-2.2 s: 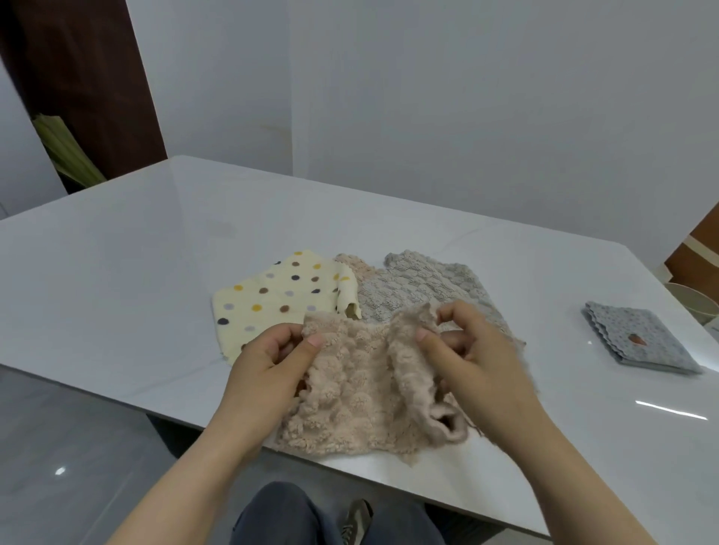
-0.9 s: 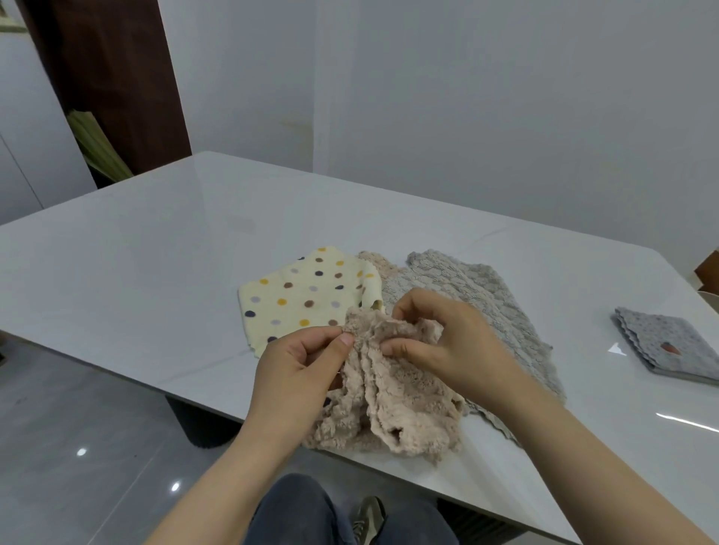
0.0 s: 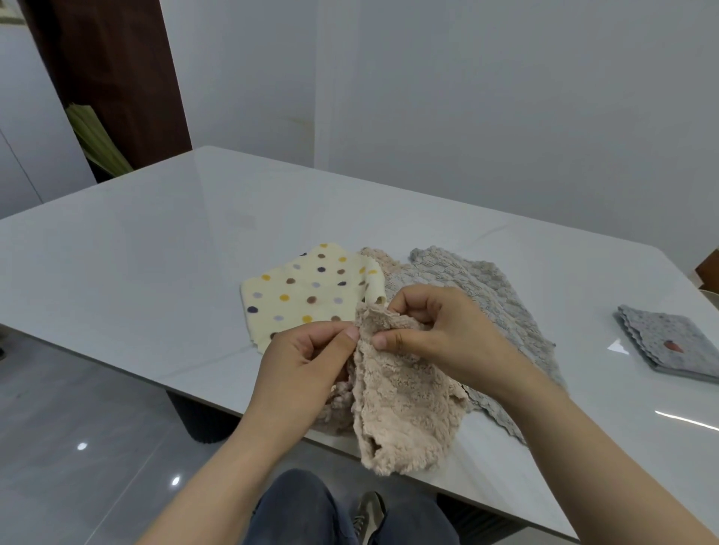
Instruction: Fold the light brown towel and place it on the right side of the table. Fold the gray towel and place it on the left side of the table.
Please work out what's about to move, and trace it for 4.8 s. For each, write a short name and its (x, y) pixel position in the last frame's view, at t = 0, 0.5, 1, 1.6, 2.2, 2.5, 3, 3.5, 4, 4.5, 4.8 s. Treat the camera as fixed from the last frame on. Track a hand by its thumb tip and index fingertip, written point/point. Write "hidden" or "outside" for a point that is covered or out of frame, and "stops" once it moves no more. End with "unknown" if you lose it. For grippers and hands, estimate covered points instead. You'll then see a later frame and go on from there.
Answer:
light brown textured towel: (399, 393) (384, 387) (381, 376) (392, 360) (381, 329) (393, 335) (487, 381) (636, 454) (634, 469) (624, 464) (619, 463)
left hand: (359, 324)/(376, 331) (348, 337)/(361, 325) (336, 327)/(352, 327) (366, 334)/(368, 295) (341, 313)/(331, 277) (353, 326)/(343, 284) (439, 366)/(440, 309) (578, 433)/(579, 380) (581, 453)/(578, 394) (564, 425)/(535, 362) (510, 401)/(517, 370)
right hand: (366, 338)/(388, 332) (389, 333)/(407, 331) (406, 319)/(431, 339) (423, 315)/(411, 309) (408, 383)/(428, 303) (439, 377)/(435, 329) (525, 373)/(483, 373) (660, 444)/(639, 448) (658, 461)/(659, 470) (651, 454)/(667, 421) (633, 413)/(632, 380)

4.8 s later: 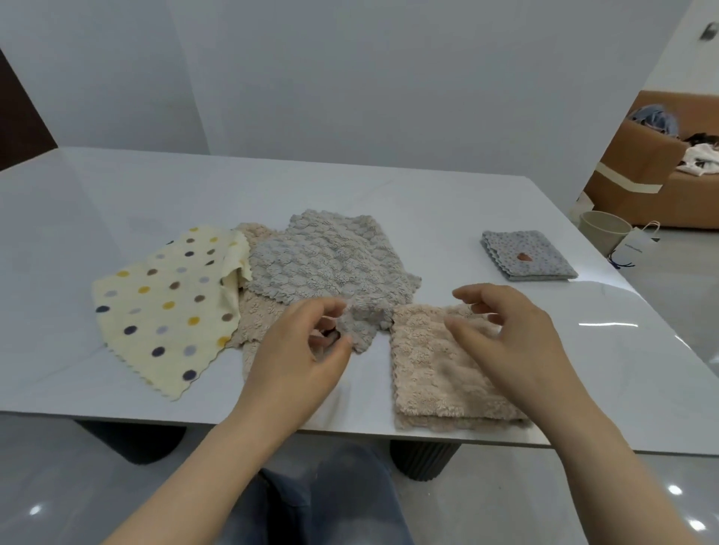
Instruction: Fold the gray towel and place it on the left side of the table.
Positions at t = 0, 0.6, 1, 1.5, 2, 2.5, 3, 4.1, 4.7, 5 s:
gray textured towel: (331, 267) (316, 264) (308, 254) (300, 241) (299, 223) (296, 211) (317, 213) (299, 310) (272, 328) (250, 343)
light brown textured towel: (261, 318) (268, 324) (255, 305) (249, 286) (248, 260) (212, 213) stops
left hand: (348, 333)/(351, 304) (290, 357)/(278, 307) (284, 345)/(267, 288) (280, 321)/(268, 277) (281, 289)/(270, 271) (278, 245)/(256, 202) (262, 231)/(262, 238) (208, 259)/(204, 258) (205, 275)/(204, 261) (201, 275)/(202, 271)
right hand: (450, 317)/(450, 289) (337, 334)/(335, 286) (327, 321)/(321, 280) (343, 277)/(350, 283) (340, 242)/(355, 255) (327, 201)/(333, 215) (340, 171)/(342, 175) (368, 204)/(389, 229) (303, 246)/(335, 280) (252, 270)/(241, 233)

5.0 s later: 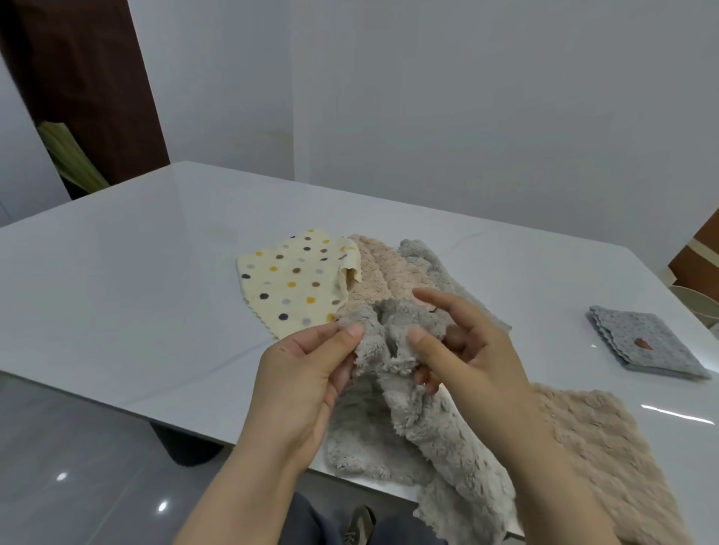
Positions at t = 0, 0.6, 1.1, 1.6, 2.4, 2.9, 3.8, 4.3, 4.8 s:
gray textured towel: (410, 410) (404, 420) (408, 404) (406, 422) (404, 426) (399, 423) (337, 337) (332, 374) (358, 390)
left hand: (362, 328)/(363, 323) (360, 326)/(358, 317) (355, 298)/(357, 293) (368, 313)/(377, 309) (378, 322)/(387, 316) (350, 307)/(362, 312) (268, 194)/(285, 206) (302, 232)/(308, 242) (369, 258)/(375, 265)
right hand: (412, 332)/(408, 294) (408, 336)/(407, 333) (404, 299)/(415, 304) (385, 317)/(395, 336) (386, 320)/(397, 320) (399, 313)/(411, 327) (427, 243)/(436, 249) (423, 278)/(415, 270) (419, 299)/(411, 273)

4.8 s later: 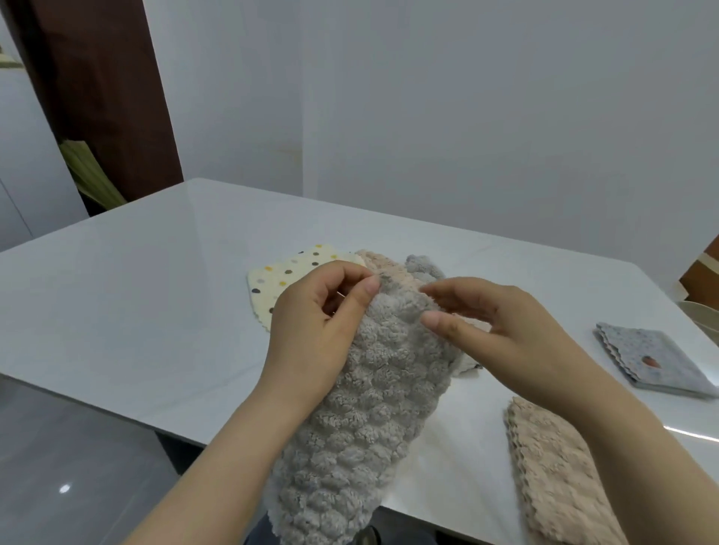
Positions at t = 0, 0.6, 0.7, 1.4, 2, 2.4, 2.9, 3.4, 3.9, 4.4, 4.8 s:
gray textured towel: (365, 405) (378, 417) (378, 418) (379, 429) (406, 428) (416, 415) (406, 409) (392, 401) (389, 412) (337, 424) (338, 428)
left hand: (376, 277)/(382, 283) (395, 294)/(393, 287) (386, 308)/(376, 295) (381, 365)/(374, 374) (364, 417)/(345, 429) (350, 434)/(326, 451) (310, 387)/(281, 412) (291, 359)/(284, 377) (301, 371)/(302, 381) (290, 363)/(306, 376) (288, 369)/(302, 381)
right hand: (424, 316)/(416, 291) (419, 316)/(418, 330) (426, 314)/(425, 326) (425, 310)/(436, 334) (463, 292)/(465, 313) (493, 276)/(492, 299) (497, 293)/(503, 321) (481, 314)/(485, 339) (459, 331)/(464, 347) (361, 365)/(354, 327) (337, 375)/(325, 353)

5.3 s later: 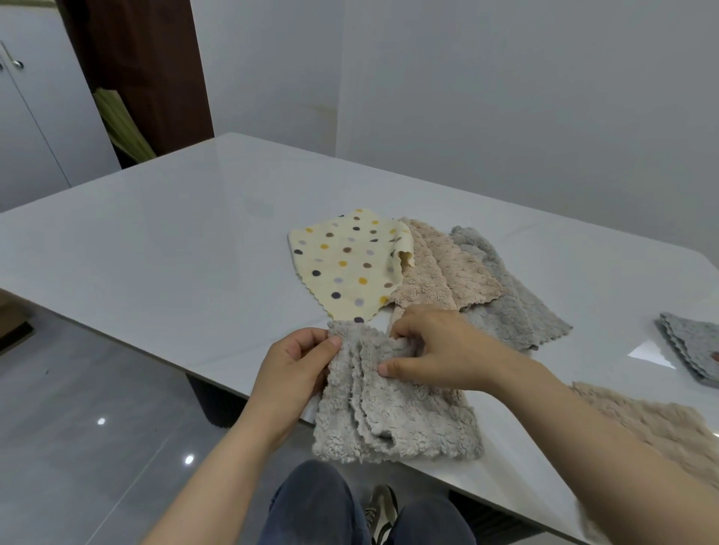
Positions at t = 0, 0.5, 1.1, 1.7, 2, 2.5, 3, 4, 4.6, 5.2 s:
gray textured towel: (393, 399) (386, 396) (387, 400) (385, 389) (366, 369) (366, 366) (369, 373) (311, 365) (244, 322) (238, 297)
left hand: (339, 339)/(347, 349) (342, 338)/(349, 348) (343, 324)/(354, 339) (336, 328)/(337, 345) (328, 332)/(334, 341) (329, 335)/(338, 350) (347, 327)/(326, 361) (263, 299)/(248, 329) (186, 293)/(193, 289) (183, 264)/(192, 259)
right hand: (376, 364)/(404, 349) (363, 341)/(389, 340) (359, 347)/(394, 348) (387, 331)/(402, 323) (384, 384)/(385, 346) (354, 404)/(351, 401) (382, 392)/(374, 395) (330, 330)/(347, 316) (261, 289)/(276, 286) (248, 268)/(271, 274)

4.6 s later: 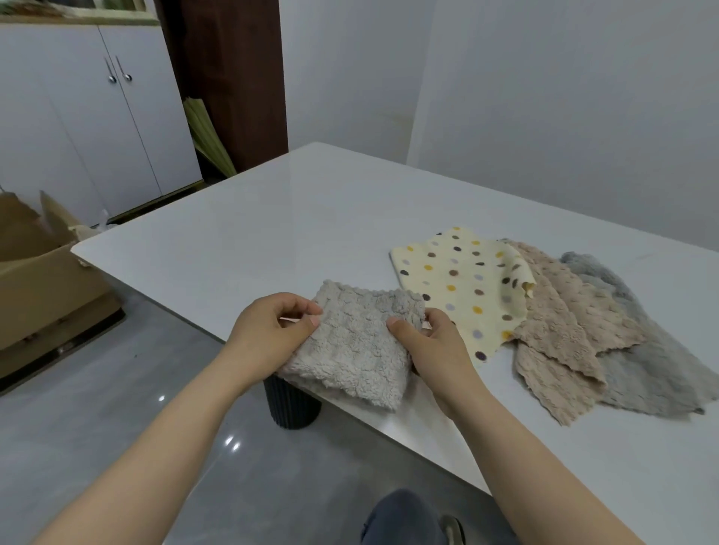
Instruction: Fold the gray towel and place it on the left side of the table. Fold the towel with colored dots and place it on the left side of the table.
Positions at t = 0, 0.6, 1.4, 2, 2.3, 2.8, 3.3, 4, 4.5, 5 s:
gray textured towel: (354, 343) (343, 314) (314, 305) stops
cream towel with colored dots: (463, 284) (463, 284) (463, 284) (463, 284) (463, 284) (465, 283) (474, 281) (507, 289) (578, 284) (683, 322)
left hand: (318, 316)/(323, 312) (306, 283)/(314, 278) (405, 306)/(414, 296) (540, 359)/(544, 342) (526, 362)/(521, 334) (472, 351)/(477, 358) (477, 327)/(486, 330) (513, 290)/(526, 296) (600, 241)/(603, 264) (645, 127)/(655, 172)
right hand: (389, 316)/(398, 313) (368, 291)/(386, 296) (487, 323)/(481, 319) (641, 379)/(638, 376) (630, 399)/(624, 396) (618, 390)/(612, 387) (540, 352)/(526, 318) (590, 292)/(573, 300) outside outside

